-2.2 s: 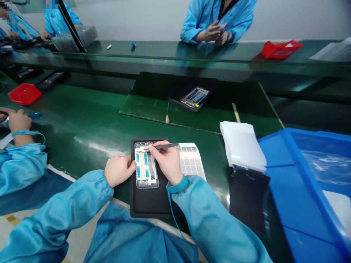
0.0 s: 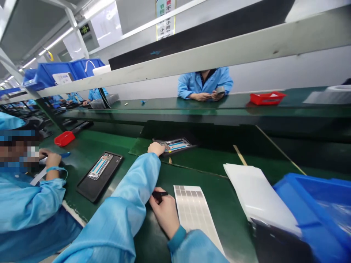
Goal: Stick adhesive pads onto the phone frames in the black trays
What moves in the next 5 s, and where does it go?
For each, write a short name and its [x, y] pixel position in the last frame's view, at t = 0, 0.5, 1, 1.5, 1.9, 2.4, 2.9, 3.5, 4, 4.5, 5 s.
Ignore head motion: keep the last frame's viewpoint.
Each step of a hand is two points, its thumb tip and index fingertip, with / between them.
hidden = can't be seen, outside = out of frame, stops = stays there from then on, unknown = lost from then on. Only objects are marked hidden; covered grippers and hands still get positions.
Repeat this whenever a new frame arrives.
black tray with phone frame: hidden hidden [170, 142] [144, 197] [146, 212] stops
black tweezers: [160, 194] [162, 194] [157, 194] [234, 219] [206, 193] [198, 189] stops
right hand: [151, 193]/[150, 197] [151, 195]/[151, 199] [148, 193]/[147, 193] [209, 210]/[213, 206] [190, 190]/[193, 188] stops

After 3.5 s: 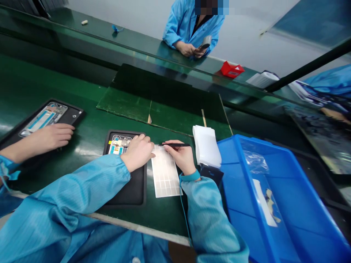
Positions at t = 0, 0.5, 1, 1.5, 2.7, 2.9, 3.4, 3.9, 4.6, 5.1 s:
black tweezers: [174, 145] [175, 144] [175, 145] [175, 144] [176, 145] [176, 145] [182, 149] [181, 149] [180, 149] [183, 148]
left hand: [153, 155]/[150, 149] [153, 155]/[149, 150] [153, 156]/[149, 150] [153, 156]/[150, 150] [153, 155]/[149, 149] [153, 155]/[150, 149] [159, 144]/[158, 146] [158, 148]/[158, 150] [156, 146]/[157, 148] [149, 134]/[148, 133]
right hand: [165, 145]/[165, 143] [164, 145]/[165, 143] [165, 145]/[165, 143] [164, 145]/[165, 144] [164, 145]/[166, 143] [165, 145]/[167, 143] [169, 148]/[172, 146] [169, 149]/[171, 146] [167, 149]/[169, 147] [170, 147]/[173, 145]

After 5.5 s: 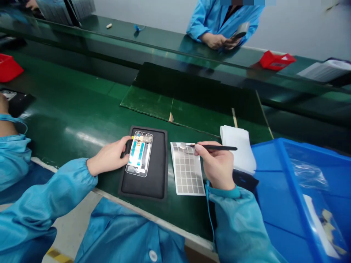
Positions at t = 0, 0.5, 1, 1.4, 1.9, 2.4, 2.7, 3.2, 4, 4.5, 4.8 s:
black tray with phone frame: [144, 163] [151, 173] stops
black tweezers: [213, 148] [168, 151] stops
small grey adhesive pad: [183, 146] [148, 153] stops
left hand: [127, 154]/[132, 138] [135, 171]/[142, 149] [139, 151]/[146, 146] [138, 151]/[145, 145] [138, 150]/[146, 145] [138, 151]/[146, 146] [138, 151]/[146, 146] [138, 151]/[146, 146] [138, 151]/[145, 146] [139, 151]/[145, 146] [142, 153]/[146, 150]
right hand: [194, 145]/[197, 144] [153, 150]/[157, 150] stops

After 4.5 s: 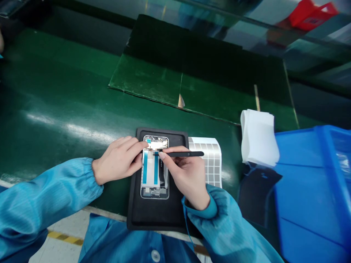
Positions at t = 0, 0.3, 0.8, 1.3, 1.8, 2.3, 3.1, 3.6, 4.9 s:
black tray with phone frame: [158, 180] [158, 180] [158, 180] [158, 180] [158, 180] [158, 180] [157, 181] hidden outside
black tweezers: [179, 154] [179, 154] [179, 154] [182, 153] [183, 152] [185, 152] [184, 151] [259, 156] [238, 143]
left hand: [139, 154]/[147, 146] [143, 157]/[148, 151] [144, 160]/[148, 155] [143, 162]/[152, 154] [144, 165]/[147, 155] [143, 161]/[147, 153] [136, 152]/[125, 157] unknown
right hand: [161, 153]/[163, 153] [161, 152]/[163, 152] [160, 153]/[162, 153] [163, 151]/[165, 150] [165, 150]/[167, 150] [165, 150]/[166, 149] [169, 151]/[168, 149] [241, 152]/[231, 143] [229, 141]/[217, 138]

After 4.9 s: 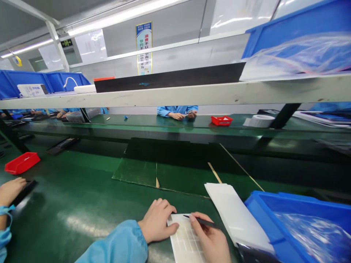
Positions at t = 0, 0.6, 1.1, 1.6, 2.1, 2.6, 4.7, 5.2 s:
white sheet of grey adhesive pads: [186, 243] [187, 244] [188, 247] [190, 254] [191, 261] outside [184, 243] [178, 231]

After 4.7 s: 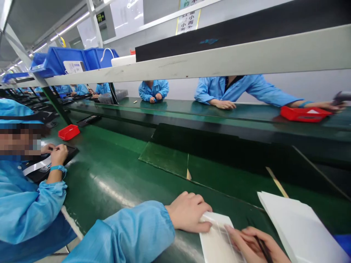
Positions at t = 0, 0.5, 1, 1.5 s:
white sheet of grey adhesive pads: [220, 245] [213, 230] [221, 246] outside
left hand: [213, 228]/[209, 210] [218, 228]/[211, 208] [218, 232]/[210, 211] [218, 232]/[212, 217]

